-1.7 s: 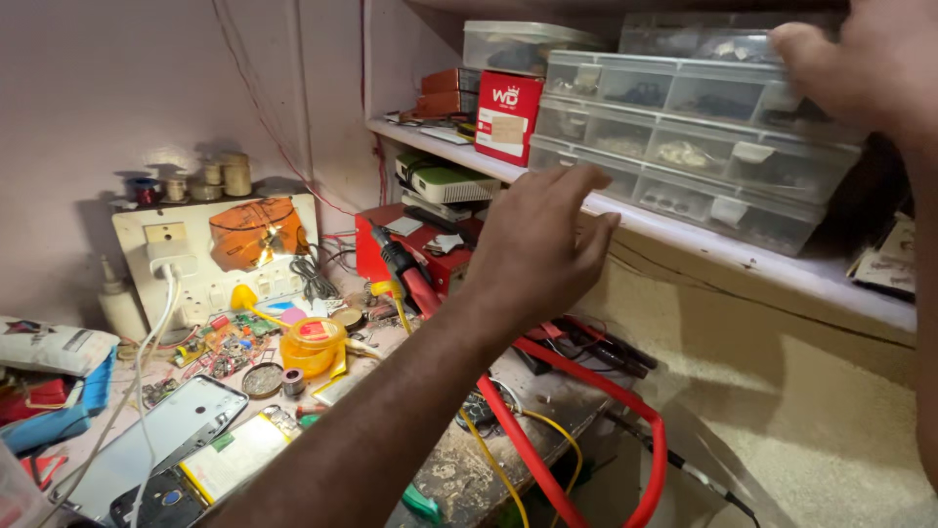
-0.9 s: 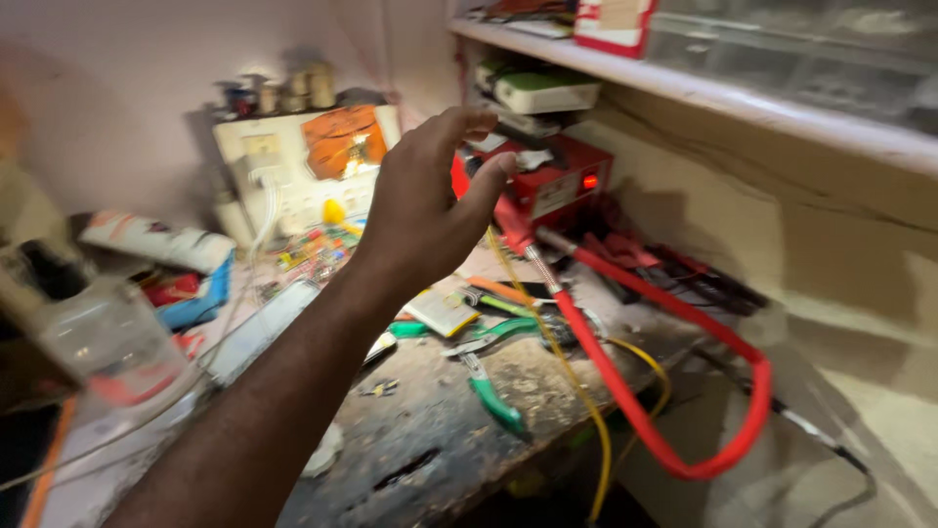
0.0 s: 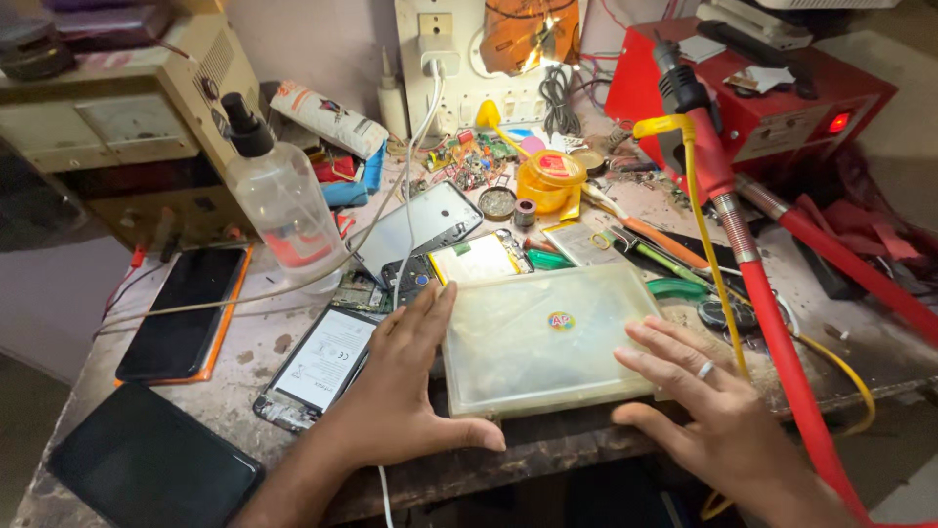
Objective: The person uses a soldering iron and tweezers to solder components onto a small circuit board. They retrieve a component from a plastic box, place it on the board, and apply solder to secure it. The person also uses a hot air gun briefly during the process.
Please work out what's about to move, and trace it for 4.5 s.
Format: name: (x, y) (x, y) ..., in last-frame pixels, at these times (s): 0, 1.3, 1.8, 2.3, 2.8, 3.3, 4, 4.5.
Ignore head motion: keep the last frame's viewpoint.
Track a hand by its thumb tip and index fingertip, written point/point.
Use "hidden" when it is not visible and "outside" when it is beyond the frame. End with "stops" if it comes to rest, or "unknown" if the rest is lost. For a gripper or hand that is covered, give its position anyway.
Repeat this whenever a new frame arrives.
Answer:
translucent plastic parts box: (551, 340) (561, 330) (595, 330) (566, 345) stops
clear strip of connectors: hidden (536, 316) (820, 212) (586, 256) (589, 239) (589, 269) (582, 277) (574, 271)
left hand: (493, 449)/(443, 287) (502, 230)/(503, 180) (577, 371)/(557, 299) (586, 280)/(582, 256) (599, 301)/(589, 279) (584, 293)/(587, 283) (576, 295)/(574, 291) (565, 280)/(556, 265)
right hand: (623, 410)/(624, 351) (613, 306)/(597, 281) (857, 222)/(817, 211) (596, 281)/(613, 234) (586, 302)/(618, 237) (589, 301)/(604, 233) (582, 303)/(584, 230) (580, 294)/(565, 246)

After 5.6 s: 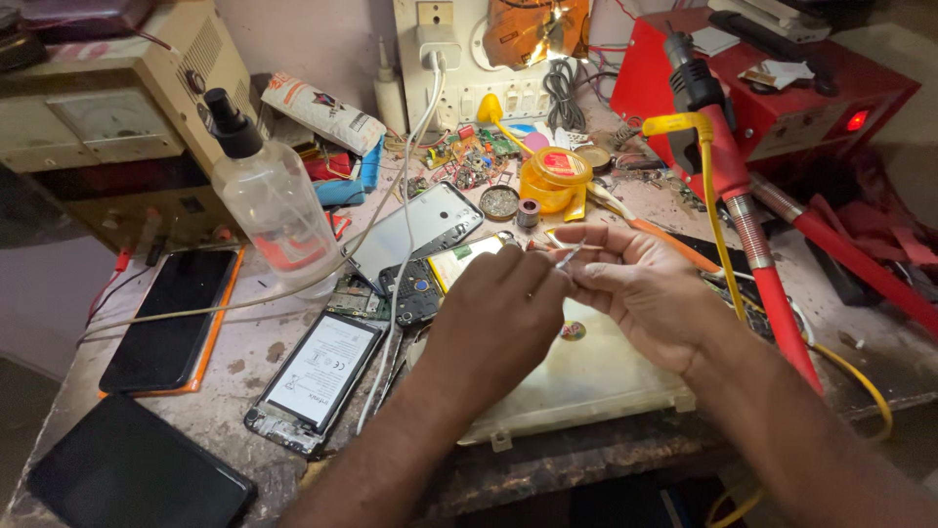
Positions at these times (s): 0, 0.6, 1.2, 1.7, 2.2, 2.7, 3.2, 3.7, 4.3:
translucent plastic parts box: (572, 367) (572, 367) (572, 367) (577, 351) (570, 341) (574, 343) (564, 332) (569, 341) (568, 341)
clear strip of connectors: (566, 255) (536, 236) (577, 241) (820, 414) (562, 343) (561, 348) (561, 354) (560, 360) hidden
left hand: (548, 303)/(550, 285) (536, 258)/(526, 215) (542, 288)/(537, 218) (533, 477)/(580, 301) (519, 240)/(523, 219) (551, 464)/(543, 371) (506, 425)/(504, 349) (508, 345)/(495, 301) (521, 469)/(509, 362)
right hand: (576, 261)/(560, 233) (566, 269)/(561, 253) (602, 229)/(583, 205) (845, 367)/(845, 353) (625, 328)/(622, 307) (699, 379)/(731, 336) (636, 417)/(708, 297) (608, 403)/(646, 293) (663, 422)/(702, 359)

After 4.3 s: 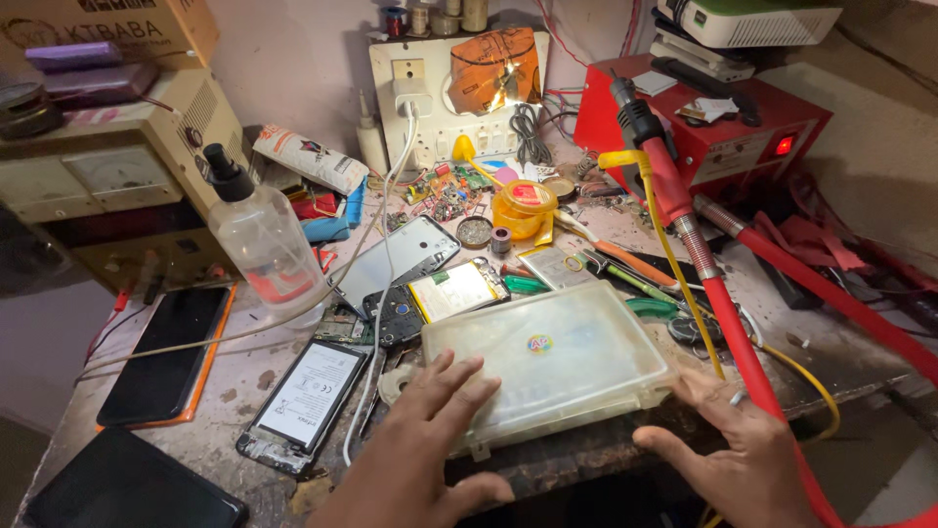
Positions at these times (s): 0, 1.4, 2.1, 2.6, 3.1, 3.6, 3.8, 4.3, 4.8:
small black circuit board: hidden (489, 336) (494, 342) (501, 353) (519, 329) (517, 326) (518, 330) (513, 328) (508, 326)
right hand: (641, 435)/(673, 371) outside (575, 317)/(573, 300) (529, 329)/(529, 314) (549, 313)/(536, 305) (550, 328)/(540, 336) (548, 327)/(542, 343) (544, 321)/(548, 307) (541, 335)/(533, 312)

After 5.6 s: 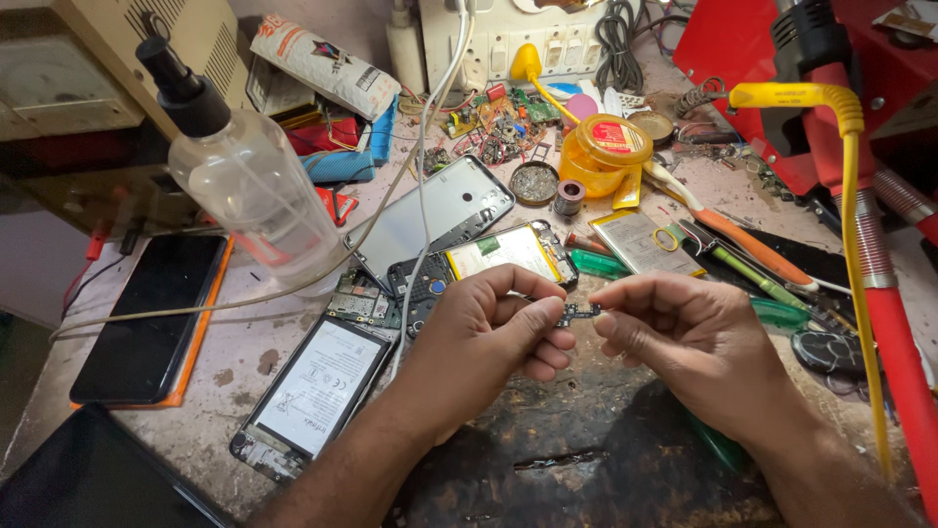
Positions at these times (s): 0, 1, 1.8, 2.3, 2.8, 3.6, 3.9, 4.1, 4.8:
small black circuit board: (575, 314) (565, 314) (569, 300) (571, 300) (570, 296) (578, 298) stops
tiny metal charging connector: hidden hidden (604, 305) (599, 300) (599, 295) (585, 297) stops
left hand: (553, 302)/(563, 306) (544, 289)/(565, 304) (562, 321)/(565, 308) stops
right hand: (608, 328)/(597, 303) (607, 331)/(597, 310) (619, 314)/(599, 286) (620, 311)/(614, 294) (623, 298)/(606, 280) (609, 298)/(601, 284) (609, 294)/(606, 274) (609, 296)/(606, 273) (603, 309)/(589, 287)

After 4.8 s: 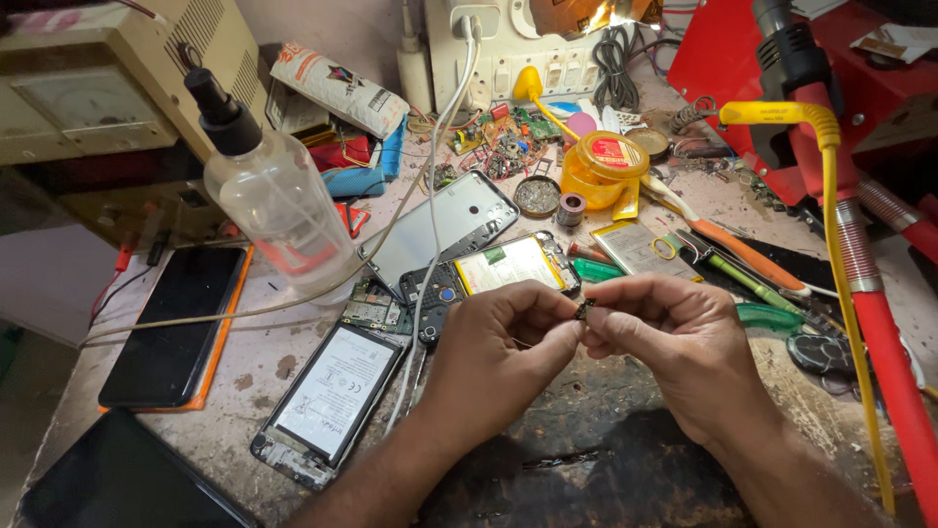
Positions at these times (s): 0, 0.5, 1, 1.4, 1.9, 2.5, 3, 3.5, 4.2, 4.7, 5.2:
small black circuit board: (582, 311) (581, 319) (585, 318) (581, 321) (558, 360) (558, 364) (562, 372) (559, 374) (564, 374) stops
tiny metal charging connector: (586, 309) (587, 316) (589, 316) (579, 333) (567, 354) (566, 363) (565, 371) (562, 373) stops
yellow soldering iron: (758, 113) (758, 113) (758, 113) (758, 113) (758, 113) (758, 113) (758, 113) (758, 113) (758, 113) (773, 78) (634, 134)
left hand: (572, 328)/(573, 322) (574, 335)/(575, 329) (573, 334)/(578, 323) (570, 346)/(571, 325) (551, 381)/(549, 355) (540, 384)/(544, 373) (526, 385)/(551, 376) (520, 386)/(557, 374) (519, 380)/(552, 370) (516, 384)/(551, 375) (521, 390)/(549, 382)
right hand: (605, 317)/(591, 296) (609, 327)/(598, 311) (611, 328)/(598, 309) (617, 322)/(597, 313) (582, 342)/(571, 326) (566, 362)/(564, 359) (582, 371)/(569, 353) (595, 401)/(577, 377) (709, 200)/(805, 143) (765, 56)/(773, 66) (658, 109)/(668, 112)

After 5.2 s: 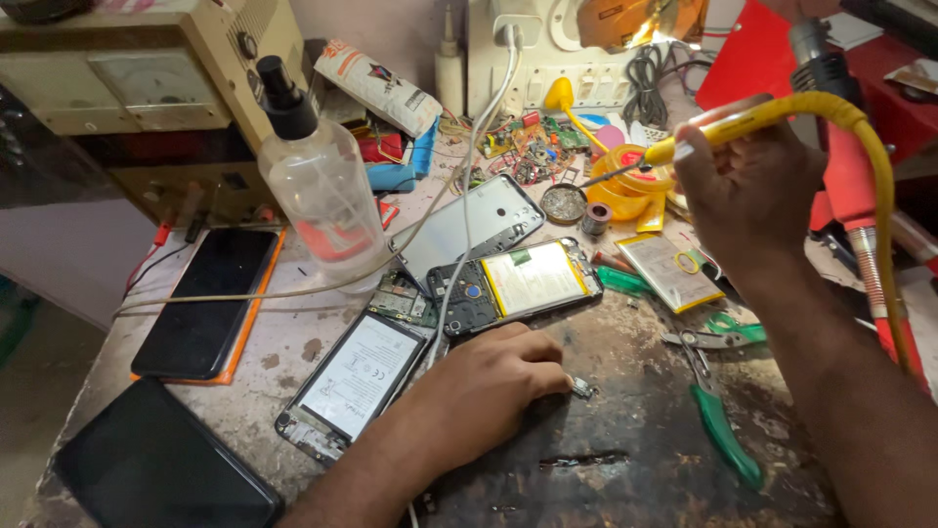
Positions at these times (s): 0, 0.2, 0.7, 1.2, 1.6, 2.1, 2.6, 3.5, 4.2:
yellow soldering iron: (667, 150) (663, 155) (812, 213) (807, 344) (783, 344) (772, 345) (769, 345) (760, 335) (764, 342)
left hand: (535, 394)/(563, 388) (542, 395)/(565, 389) (546, 399)/(562, 393) (547, 394)/(563, 389) (548, 396)/(562, 391) (553, 396)/(564, 393) (557, 397)/(563, 395) (559, 389)/(565, 381) (571, 382)/(575, 371)
right hand: (688, 129)/(698, 132) (681, 137)/(702, 137) (843, 187)/(818, 209) (858, 327)/(848, 344) (839, 320)/(830, 338) (824, 310)/(815, 318) (817, 309)/(809, 315) (801, 300)/(810, 307) (807, 309)/(818, 320)

